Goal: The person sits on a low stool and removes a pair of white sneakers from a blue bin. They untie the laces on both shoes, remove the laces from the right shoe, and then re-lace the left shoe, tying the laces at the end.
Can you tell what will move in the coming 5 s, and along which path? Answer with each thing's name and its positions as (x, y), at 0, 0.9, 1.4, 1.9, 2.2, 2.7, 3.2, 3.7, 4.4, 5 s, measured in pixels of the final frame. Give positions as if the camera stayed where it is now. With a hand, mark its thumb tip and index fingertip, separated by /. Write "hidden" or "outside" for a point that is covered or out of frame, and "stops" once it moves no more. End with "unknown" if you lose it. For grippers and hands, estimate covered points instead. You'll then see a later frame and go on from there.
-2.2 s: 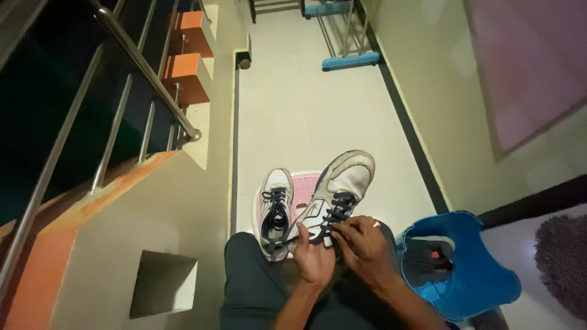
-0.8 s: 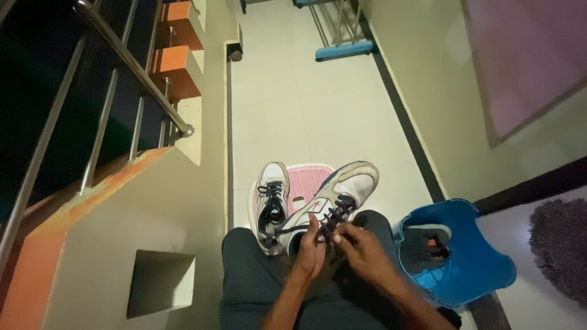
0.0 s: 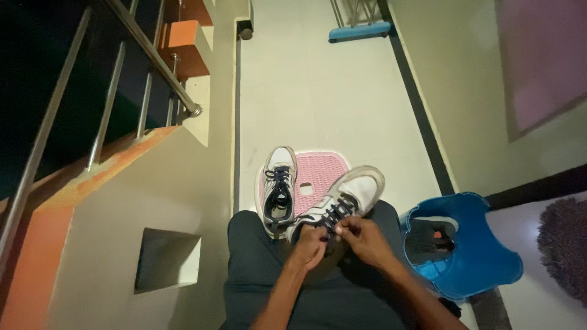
dark navy shoelace: (338, 214) (329, 209) (335, 210) (334, 210) (336, 204) (345, 202) (341, 207) (336, 206) (344, 206) (343, 206)
left hand: (329, 232)/(334, 226) (329, 224)/(332, 221) (335, 219)/(338, 219) (330, 219)/(334, 221) (329, 220)/(334, 220) (328, 217)/(336, 217) (327, 221)/(331, 218) (328, 220)/(327, 219) (333, 220)/(336, 212) (334, 219)/(339, 215)
right hand: (339, 232)/(339, 231) (329, 223)/(332, 216) (345, 212)/(341, 217) (340, 224)/(339, 222) (342, 223)/(345, 228) (350, 226)/(347, 217) (348, 225)/(346, 226) (344, 222)/(342, 214) (364, 209)/(360, 212) (351, 213)/(345, 220)

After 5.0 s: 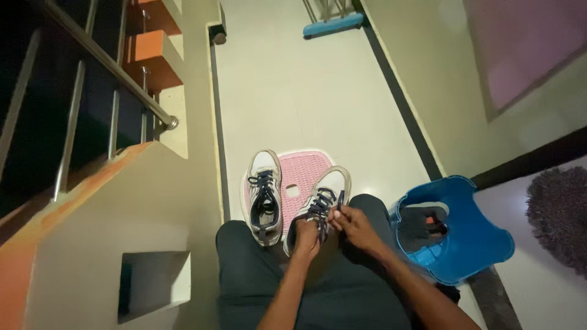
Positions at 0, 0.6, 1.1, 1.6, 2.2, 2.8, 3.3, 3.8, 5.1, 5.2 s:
dark navy shoelace: (324, 206) (320, 204) (318, 204) (322, 203) (321, 203) (320, 201) (320, 200) (319, 202) (313, 190) (296, 188)
right hand: (332, 212)/(327, 220) (332, 189)/(309, 150) (322, 213)/(326, 210) (329, 206)/(329, 214) (331, 208)/(328, 214) (334, 198)/(334, 207) (334, 199)/(328, 208) (334, 203)/(330, 212) (306, 163)/(303, 160) (291, 158)/(286, 128)

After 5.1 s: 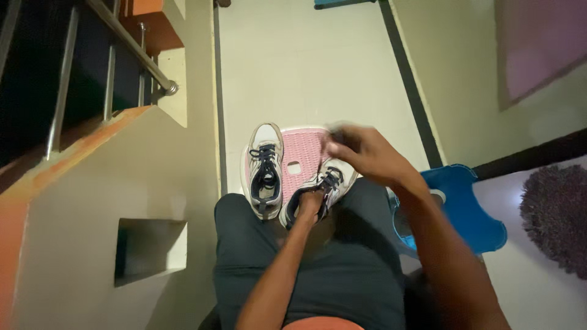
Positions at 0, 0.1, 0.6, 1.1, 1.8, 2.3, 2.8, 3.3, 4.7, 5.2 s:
dark navy shoelace: (328, 174) (314, 171) (326, 179) (329, 184) (329, 182) (327, 182) (329, 186) (326, 179) (326, 177) (326, 174)
left hand: (321, 191)/(324, 188) (320, 192)/(324, 191) (323, 190)/(326, 196) (324, 192)/(324, 191) (322, 194)/(320, 197) (321, 194)/(321, 193) (320, 191)/(317, 196) (320, 190)/(318, 195) (314, 185)/(314, 188) (314, 179)/(314, 182)
right hand: (325, 146)/(319, 142) (311, 139)/(307, 106) (334, 190)/(336, 183) (336, 192)/(341, 194) (336, 192)/(342, 197) (333, 195)/(335, 193) (340, 191)/(338, 201) (337, 195)/(336, 193) (342, 193)/(343, 168) (343, 181)/(338, 177)

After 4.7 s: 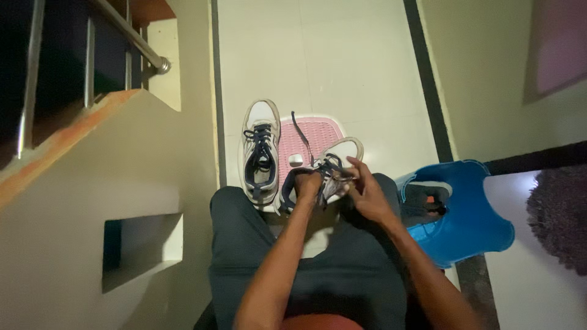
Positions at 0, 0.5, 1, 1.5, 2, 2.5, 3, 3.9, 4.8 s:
dark navy shoelace: (330, 169) (330, 167) (334, 162) (335, 160) (334, 160) (347, 163) (359, 163) (332, 164) (316, 153)
left hand: (317, 174)/(316, 178) (317, 168)/(317, 171) (315, 166)/(313, 166) (315, 166)/(314, 170) stops
right hand: (347, 187)/(349, 160) (348, 175)/(343, 170) (341, 184)/(344, 167) (357, 172)/(350, 173) (336, 191)/(338, 171) (364, 170)/(361, 173) (396, 171)/(384, 162) (337, 178)/(339, 176) (353, 127)/(354, 121)

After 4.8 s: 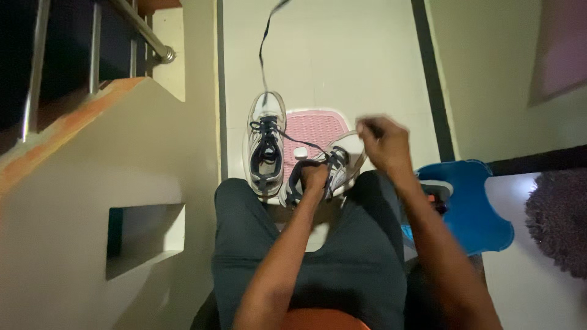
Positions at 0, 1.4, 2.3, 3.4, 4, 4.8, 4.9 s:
dark navy shoelace: (323, 152) (334, 162) stops
right hand: (360, 128)/(361, 121) (342, 174)/(343, 170) (345, 174)/(346, 170) (347, 175)/(349, 177) (352, 179)/(351, 171) (353, 171)/(351, 173) (350, 169)/(349, 170)

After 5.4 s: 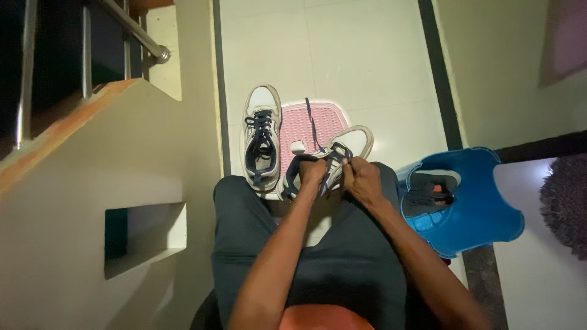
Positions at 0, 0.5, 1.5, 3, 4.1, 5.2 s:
dark navy shoelace: (337, 152) (337, 148) (341, 153) (343, 141) (359, 136) (369, 142)
right hand: (343, 160)/(352, 169) (353, 154)/(361, 163) (364, 154)/(365, 154) (379, 128)/(374, 128) (378, 130)/(381, 137) (401, 120)/(398, 132)

